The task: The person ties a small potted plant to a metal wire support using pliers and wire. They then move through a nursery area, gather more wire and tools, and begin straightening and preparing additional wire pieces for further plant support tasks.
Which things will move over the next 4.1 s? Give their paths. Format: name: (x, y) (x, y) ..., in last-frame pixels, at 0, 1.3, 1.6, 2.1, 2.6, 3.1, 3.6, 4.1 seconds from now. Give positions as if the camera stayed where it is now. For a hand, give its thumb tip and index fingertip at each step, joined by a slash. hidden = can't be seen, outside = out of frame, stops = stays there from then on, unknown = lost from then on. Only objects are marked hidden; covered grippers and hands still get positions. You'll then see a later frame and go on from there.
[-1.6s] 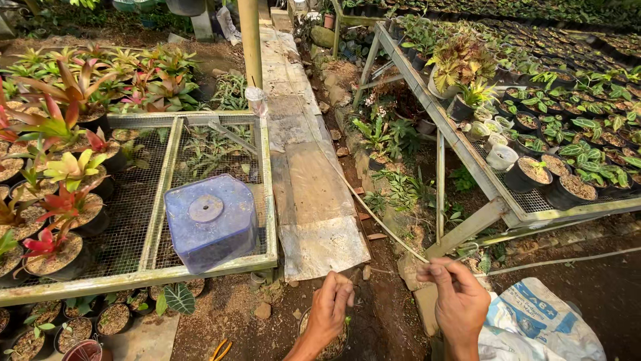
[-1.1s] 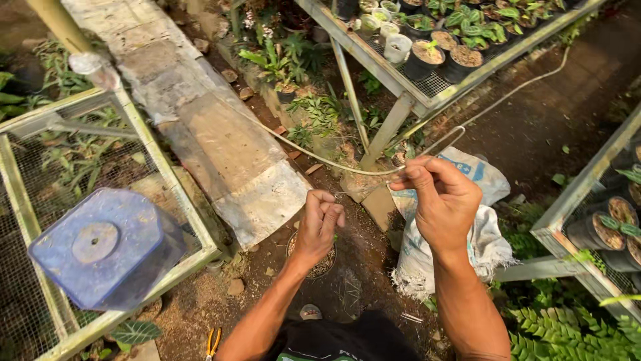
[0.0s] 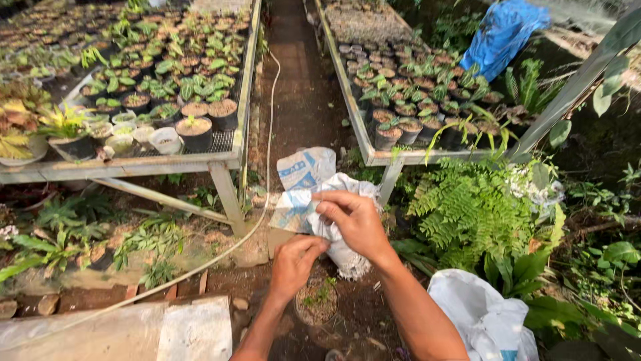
small black potted plant with wire hanger: (317, 300) (352, 217) (311, 207) (284, 185) (285, 180) (307, 146) (324, 66) (332, 44)
left hand: (320, 246)/(323, 243) (344, 113)/(350, 123) (315, 101)/(327, 103) (290, 89)/(301, 99) (309, 75)/(320, 84) (322, 40)/(330, 44) outside outside
right hand: (324, 209)/(319, 202) (351, 191)/(348, 197) (330, 187)/(324, 194) (310, 182)/(306, 190) (319, 164)/(318, 164) (330, 130)/(324, 135) (353, 82)/(353, 81) (371, 45)/(368, 50)

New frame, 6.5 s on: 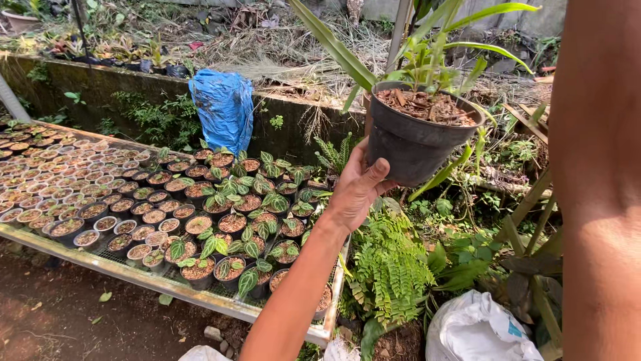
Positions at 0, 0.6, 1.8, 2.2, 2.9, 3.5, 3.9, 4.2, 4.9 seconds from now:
left hand: (380, 164)/(381, 136) (325, 321)/(329, 318) outside outside outside outside outside outside outside

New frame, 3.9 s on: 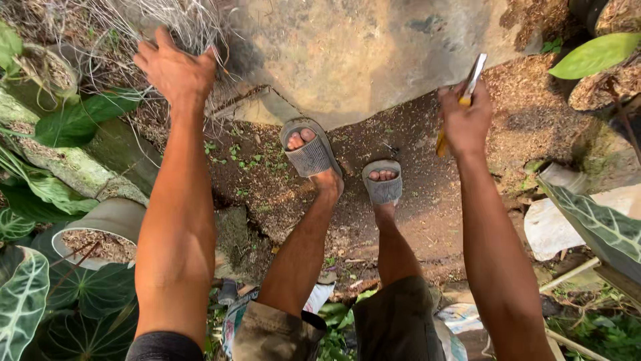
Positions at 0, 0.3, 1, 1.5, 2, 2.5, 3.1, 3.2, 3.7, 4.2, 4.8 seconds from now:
orange-handled pliers: (464, 100) (404, 130) (409, 128) (462, 6) outside outside hidden hidden hidden hidden hidden
tangled bundle of silver wire: (175, 22) (179, 18) outside outside outside outside hidden hidden hidden hidden hidden
left hand: (213, 54)/(158, 29) (216, 56)/(158, 29) (196, 44)/(149, 12) (196, 47)/(165, 31) (207, 88)/(158, 69) (205, 122)/(143, 105) unknown
right hand: (442, 94)/(451, 97) (406, 125)/(407, 118) (396, 118)/(397, 116) outside outside outside unknown

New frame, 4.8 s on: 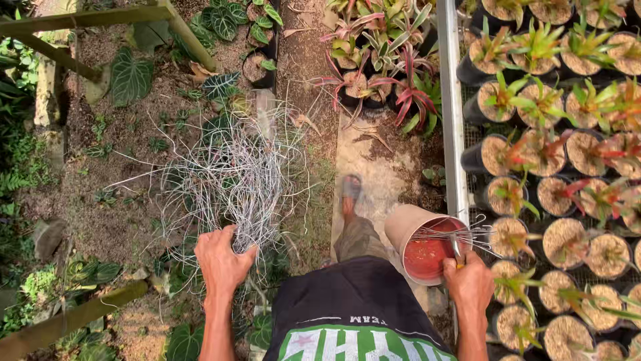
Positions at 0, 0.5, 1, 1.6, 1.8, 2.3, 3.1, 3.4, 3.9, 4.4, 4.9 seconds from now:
orange-handled pliers: (458, 255) (437, 59) outside outside outside outside outside outside outside outside outside
tangled bundle of silver wire: (238, 183) (225, 27) outside outside outside outside outside outside outside outside outside
red-brown plastic pot holding wire hooks: (426, 244) (410, 89) (380, 11) outside outside outside outside outside outside outside outside
left hand: (254, 248)/(234, 228) (248, 88)/(227, 69) outside outside outside outside outside outside outside outside outside
right hand: (448, 260)/(462, 255) (428, 64)/(439, 60) outside outside outside outside outside outside outside outside outside

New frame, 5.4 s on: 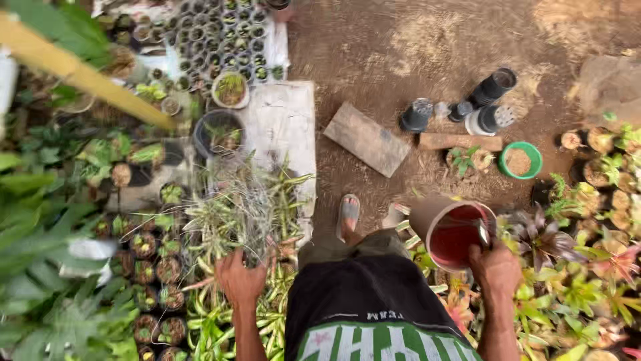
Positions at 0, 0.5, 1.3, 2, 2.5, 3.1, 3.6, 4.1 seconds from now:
orange-handled pliers: (485, 238) (488, 145) (487, 18) outside outside outside (401, 27) (408, 77)
tangled bundle of silver wire: (243, 211) (261, 89) outside outside outside (326, 0) (326, 0) hidden
red-brown plastic pot holding wire hooks: (453, 233) (459, 151) (464, 39) outside outside outside outside (338, 32)
left hand: (265, 262)/(241, 248) (278, 122)/(257, 105) outside outside outside outside (368, 11)/(365, 13) (329, 50)/(330, 52)
right hand: (473, 247)/(489, 246) (472, 168)/(487, 172) (467, 53)/(475, 68) outside (387, 2)/(392, 3) (394, 2)/(395, 3) (393, 52)/(393, 55) (398, 99)/(398, 100)

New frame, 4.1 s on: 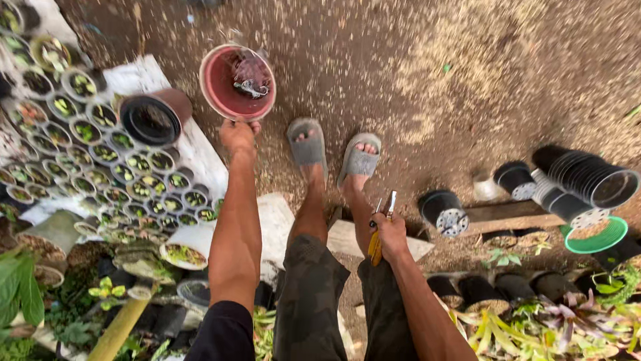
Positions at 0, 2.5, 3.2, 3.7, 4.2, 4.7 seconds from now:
orange-handled pliers: (382, 227) (297, 132) stops
tangled bundle of silver wire: hidden (386, 63) (394, 97) (401, 111) stops
red-brown plastic pot holding wire hooks: (238, 83) (254, 142) stops
left hand: (240, 112)/(244, 112) (338, 259)/(331, 243) (326, 290)/(323, 278) (309, 277)/(315, 274) (355, 99)/(357, 96) (321, 95)/(313, 89)
right hand: (374, 216)/(374, 216) (448, 56)/(457, 3) (420, 118)/(430, 102) (543, 142)/(547, 153) (450, 111)/(457, 112) (444, 130)/(440, 128)

